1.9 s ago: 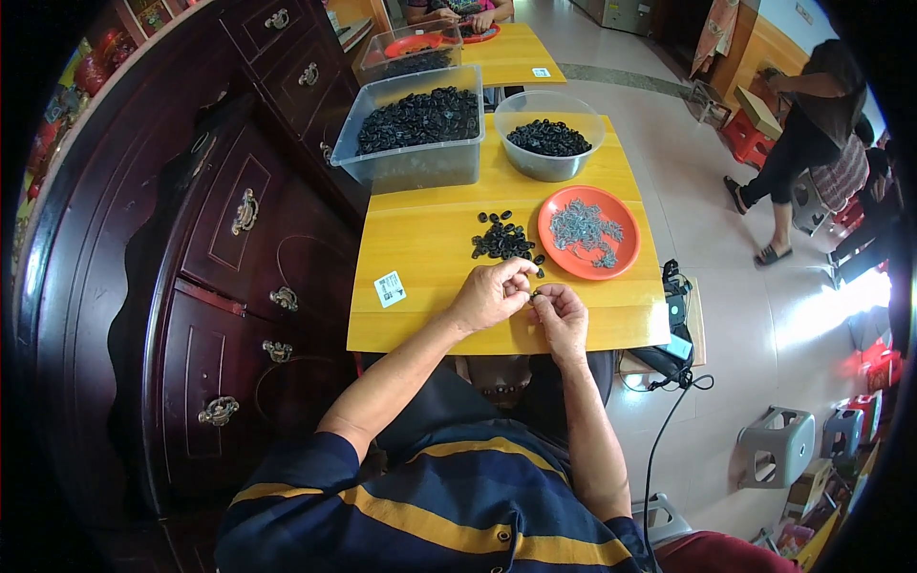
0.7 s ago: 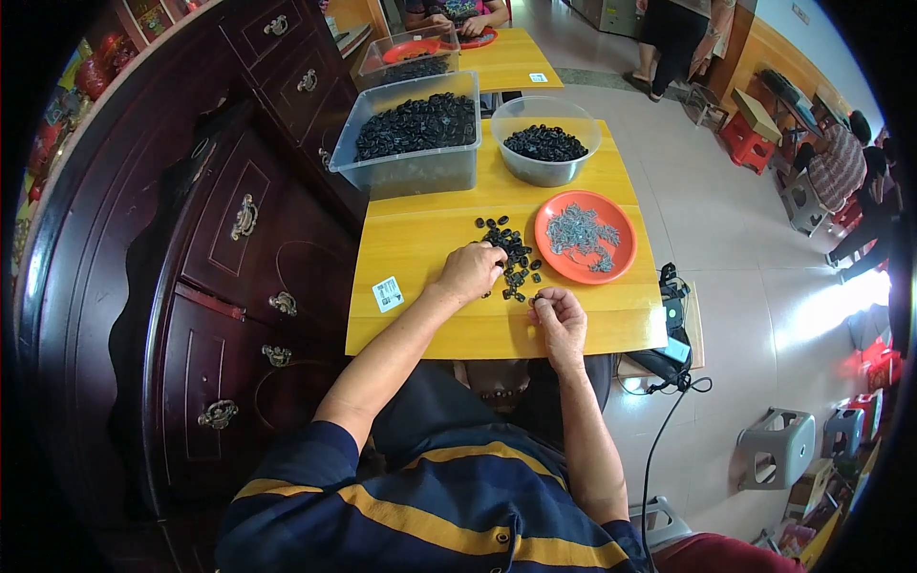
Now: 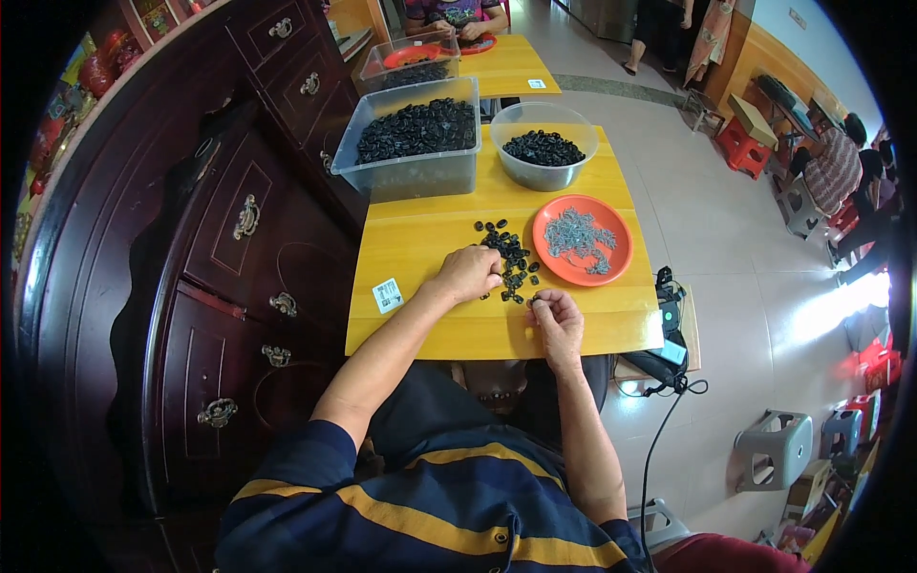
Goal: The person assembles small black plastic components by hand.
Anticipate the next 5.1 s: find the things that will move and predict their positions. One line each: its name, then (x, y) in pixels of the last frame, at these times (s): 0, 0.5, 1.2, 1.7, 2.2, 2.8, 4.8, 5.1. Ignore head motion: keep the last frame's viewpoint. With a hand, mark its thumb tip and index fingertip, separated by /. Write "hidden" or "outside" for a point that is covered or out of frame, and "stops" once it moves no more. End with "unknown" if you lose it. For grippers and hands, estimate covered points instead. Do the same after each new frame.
black plastic base piece: (533, 302) (531, 303) (531, 303) (561, 280) (553, 283) (545, 289) (513, 307) (515, 303)
left hand: (497, 279)/(492, 273) (489, 267)/(489, 263) (496, 271)/(495, 264) (555, 332)/(553, 324) (545, 344)/(552, 335) (538, 327)/(546, 328) (503, 307)/(515, 297) (507, 311)/(521, 289)

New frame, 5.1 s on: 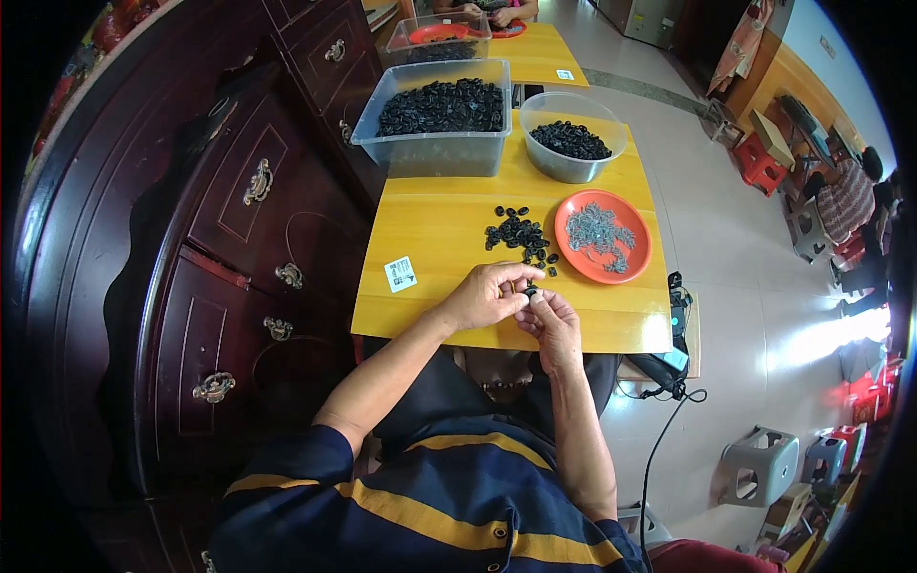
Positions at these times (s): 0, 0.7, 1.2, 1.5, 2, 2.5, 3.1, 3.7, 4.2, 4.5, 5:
left hand: (523, 301)/(540, 280) (528, 306)/(537, 282) (523, 301)/(530, 269) (524, 299)/(533, 274) (526, 301)/(535, 276) (527, 304)/(533, 278) (532, 302)/(534, 281) (532, 303)/(532, 286) (531, 301)/(532, 288) (530, 298)/(531, 287) (493, 302)/(499, 298)

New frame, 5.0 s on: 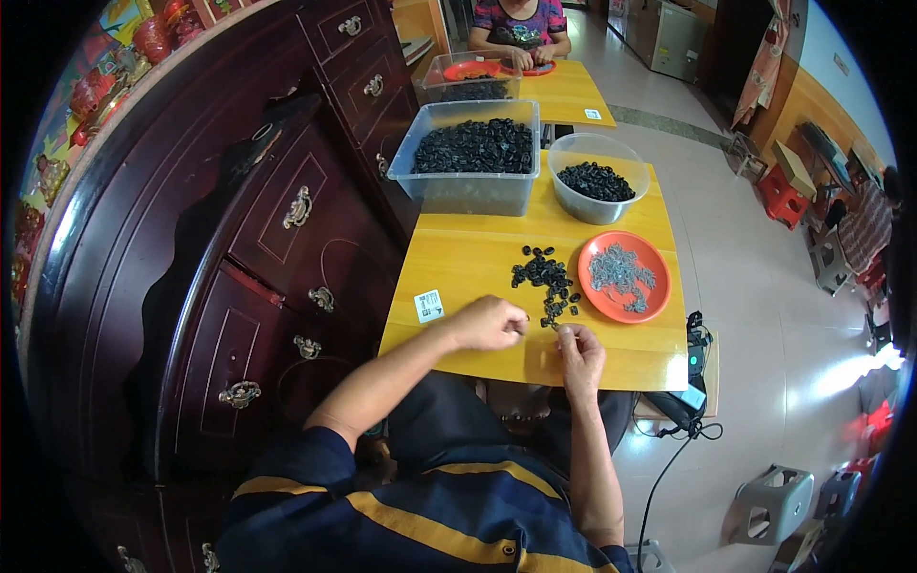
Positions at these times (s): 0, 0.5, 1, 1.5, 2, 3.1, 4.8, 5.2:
left hand: (515, 337)/(521, 333) (516, 241)/(518, 235) (549, 299)/(553, 294) (547, 295)/(545, 292) (571, 320)/(571, 319) (605, 299)/(603, 295) (569, 320)/(576, 309) (570, 318)/(576, 306)
right hand: (564, 329)/(559, 333) (572, 333)/(572, 335) (571, 333)/(571, 336) (570, 332)/(570, 335) (572, 330)/(579, 327) stops

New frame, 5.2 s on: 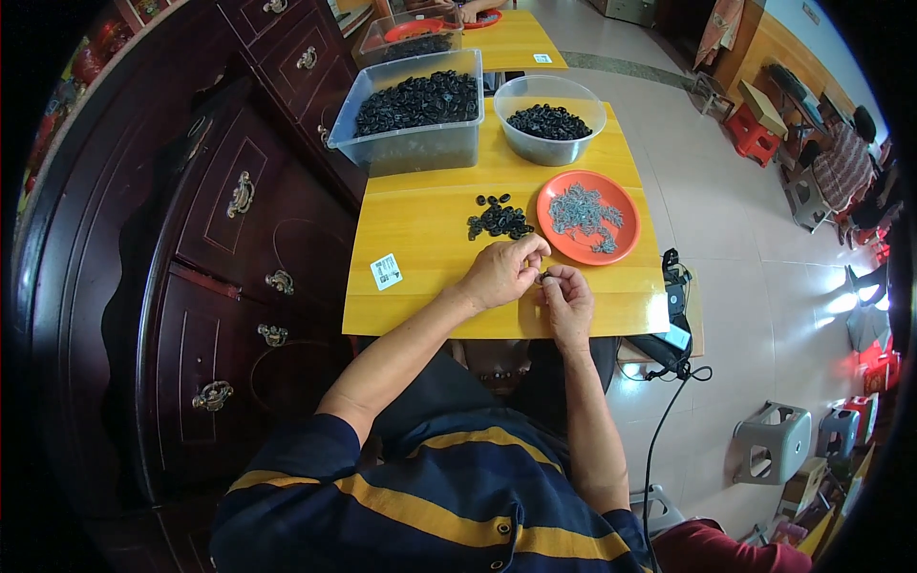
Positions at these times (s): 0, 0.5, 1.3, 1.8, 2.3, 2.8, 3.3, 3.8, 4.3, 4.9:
black oval plastic cover: hidden hidden hidden hidden hidden (519, 244) (534, 273) stops
left hand: (535, 267)/(541, 253) (537, 267)/(540, 253) (499, 257)/(504, 246) (496, 241)/(502, 235) (511, 243)/(516, 235) (513, 243)/(518, 239) (531, 278)/(539, 265) (532, 285)/(539, 268) (534, 282)/(531, 272) (559, 319)/(556, 316)
right hand: (547, 279)/(548, 272) (546, 279)/(548, 272) (552, 278)/(553, 272) (555, 276)/(558, 271) (555, 277)/(557, 272) (554, 277)/(557, 273) (554, 279)/(557, 273) (550, 282)/(553, 277) (554, 279)/(558, 275) (567, 277)/(571, 271)

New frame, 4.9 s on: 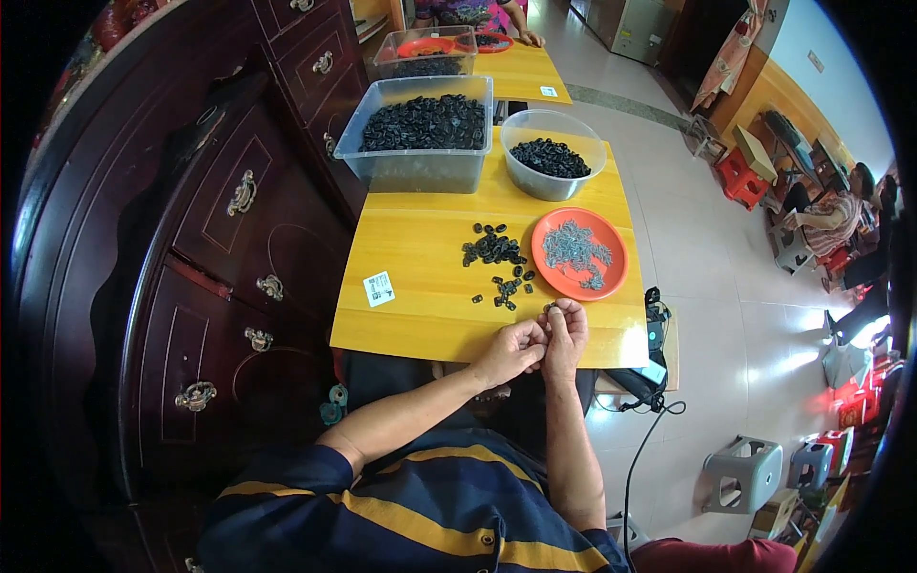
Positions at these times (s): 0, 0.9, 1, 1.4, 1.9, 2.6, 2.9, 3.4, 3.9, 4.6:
black plastic base piece: (550, 308) (541, 310) (540, 310) (533, 312) (532, 313) (532, 311) (529, 311) (528, 312) (527, 311) (520, 310)
left hand: (543, 349)/(542, 346) (517, 311)/(519, 297) (522, 314)/(523, 299) (523, 318)/(524, 302) (526, 320)/(529, 305) (533, 325)/(536, 297) (526, 317)/(532, 293) (527, 318)/(530, 299) stops
right hand: (555, 309)/(559, 304) (545, 309)/(548, 305) (543, 311)/(546, 307) (537, 313)/(538, 310) (535, 314)/(536, 310) (536, 308)/(529, 311) (540, 307)/(533, 309) (538, 306)/(531, 310) stops

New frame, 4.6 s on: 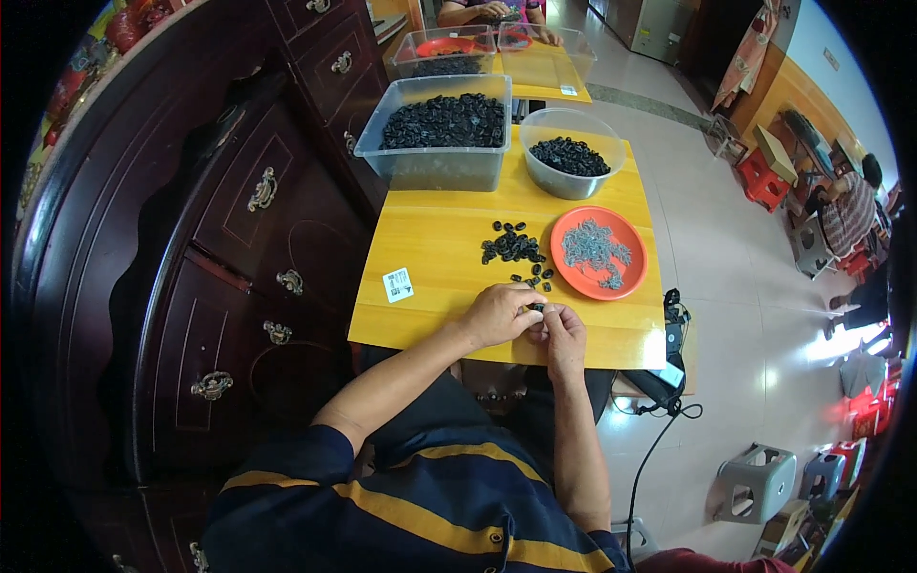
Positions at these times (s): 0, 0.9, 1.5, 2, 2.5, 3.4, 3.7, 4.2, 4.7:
left hand: (539, 314)/(543, 301) (517, 259)/(519, 252) (542, 282)/(537, 282) (547, 298)/(539, 301) (579, 262)/(576, 262) (580, 261)/(578, 259) (581, 268)/(581, 265) (586, 268)/(587, 260) (586, 268)/(590, 264)

